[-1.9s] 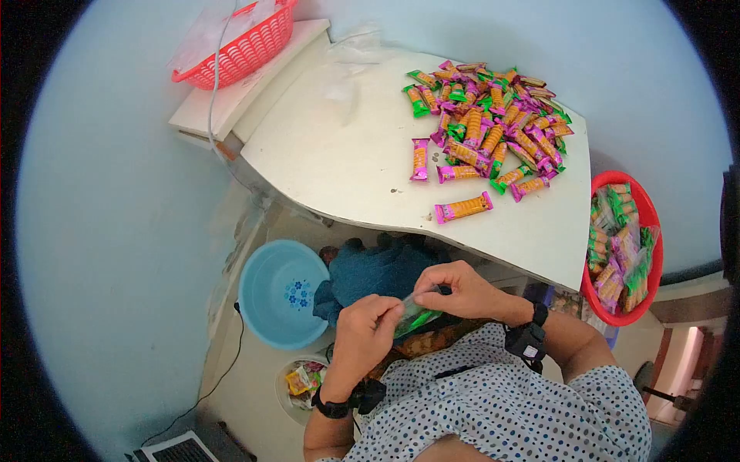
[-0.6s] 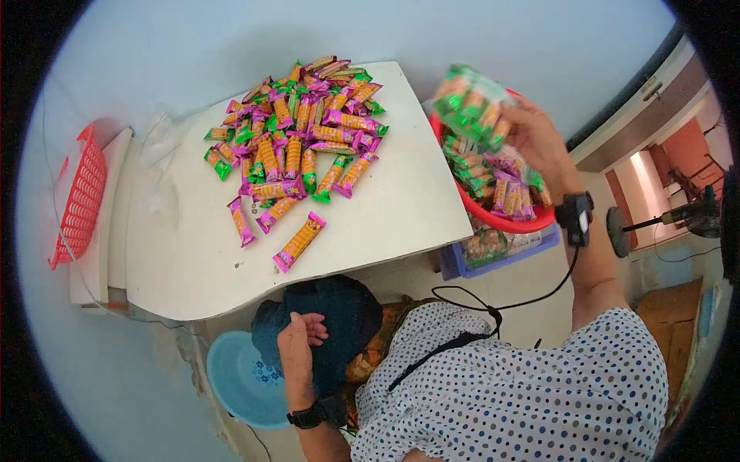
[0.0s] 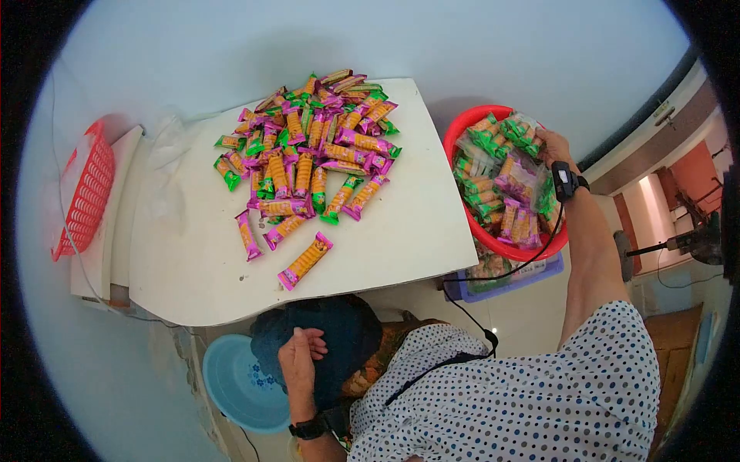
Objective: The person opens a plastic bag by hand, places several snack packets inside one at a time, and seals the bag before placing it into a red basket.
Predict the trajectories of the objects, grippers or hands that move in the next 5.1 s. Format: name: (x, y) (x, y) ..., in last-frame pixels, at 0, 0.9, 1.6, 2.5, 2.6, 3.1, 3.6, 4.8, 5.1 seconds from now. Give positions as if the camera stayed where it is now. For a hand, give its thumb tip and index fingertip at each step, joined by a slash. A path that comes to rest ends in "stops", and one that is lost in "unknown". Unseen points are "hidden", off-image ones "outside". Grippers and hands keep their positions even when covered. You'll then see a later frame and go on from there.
clear bag of green snack packets: (523, 134) (531, 149) (520, 139) stops
clear plastic zip bag: (165, 199) (165, 199) (165, 199) (165, 199) (165, 199) (165, 199) (174, 201) (216, 248) (219, 258)
left hand: (296, 327)/(320, 335) (299, 325)/(320, 333) (298, 330)/(319, 336) (215, 328)/(238, 327) (203, 307)/(218, 305) (187, 218)/(168, 211) (181, 214)/(185, 212) (193, 280)/(199, 277) (195, 284)/(194, 275)
right hand: (536, 127)/(535, 132) (514, 133)/(513, 122) (469, 122)/(475, 101) (261, 262)/(247, 233) (262, 263)/(248, 234) (245, 255)/(234, 228) (244, 232)/(238, 213) (262, 217)/(241, 216) (252, 195)/(243, 210)

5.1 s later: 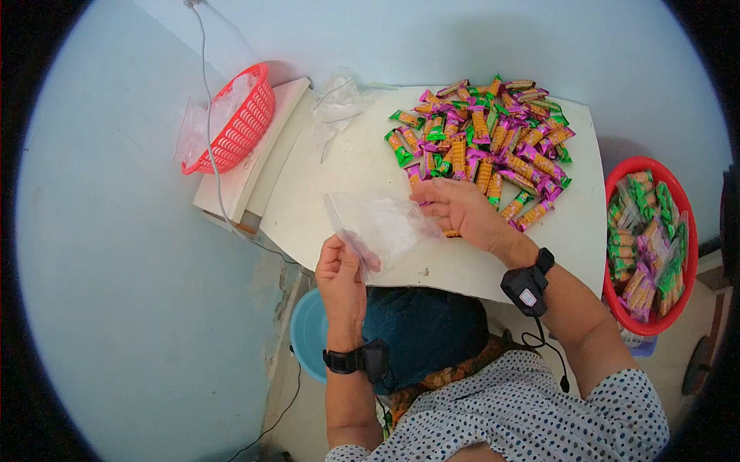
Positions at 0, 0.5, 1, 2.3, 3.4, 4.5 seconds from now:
clear plastic zip bag: (382, 229) (396, 235) (387, 239) (382, 246) (358, 228) (356, 227)
purple snack packet: (451, 232) (451, 232) (451, 232) (451, 232) (445, 235) (400, 228)
left hand: (350, 245)/(352, 236) (361, 257)/(362, 249) (355, 253)/(360, 250) (341, 261)/(343, 255) (382, 235)/(380, 231) (389, 236)/(385, 229)
right hand: (433, 183)/(417, 191) (436, 182)/(432, 186) (427, 196)/(416, 189) (433, 183)/(424, 199) (457, 239)/(464, 229) (419, 242)/(408, 227)

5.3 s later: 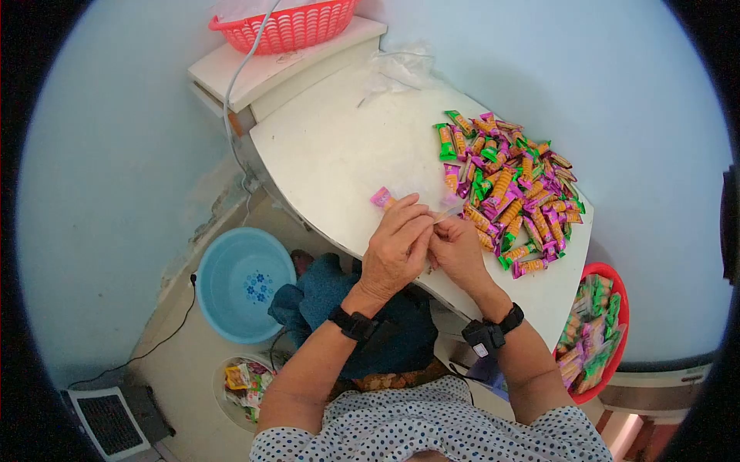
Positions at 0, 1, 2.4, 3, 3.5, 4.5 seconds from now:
clear plastic zip bag: (410, 191) (420, 203) (409, 199) (405, 199) (398, 200) (412, 190)
purple snack packet: (390, 203) (401, 211) (383, 207) (380, 206) (369, 206) (374, 198)
left hand: (427, 229)/(429, 218) (394, 237)/(396, 211) (407, 243)/(409, 228) (404, 237)/(408, 220) (393, 232)/(397, 215) (419, 220)/(419, 211)
right hand: (421, 231)/(418, 234) (416, 239)/(412, 219) (417, 241)/(405, 230) (414, 242)/(408, 234) (416, 243)/(405, 233) (491, 251)/(500, 240)

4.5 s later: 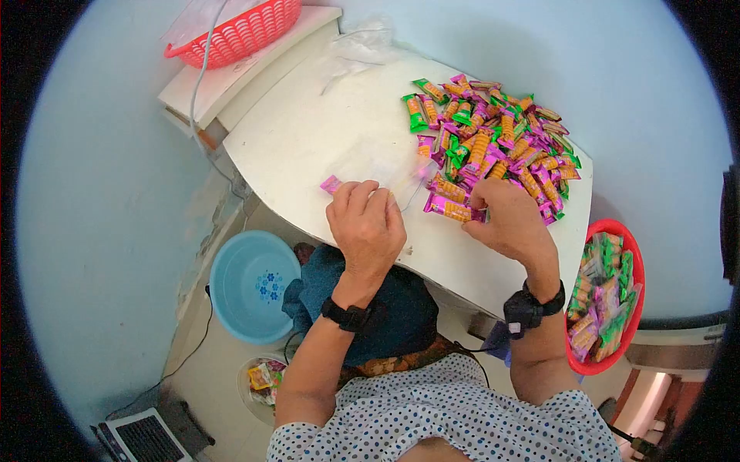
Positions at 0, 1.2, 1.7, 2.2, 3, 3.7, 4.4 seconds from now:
purple snack packet: (453, 209) (357, 179) stops
purple snack packet: (450, 189) (450, 189) (450, 189) (450, 195) (416, 195) (369, 167) (372, 166)
right hand: (474, 222)/(482, 209) (398, 195)/(392, 190) (385, 190)/(380, 174) (472, 213)/(466, 189) (437, 215)/(431, 192) (404, 184)/(401, 178) (464, 172)/(459, 157)

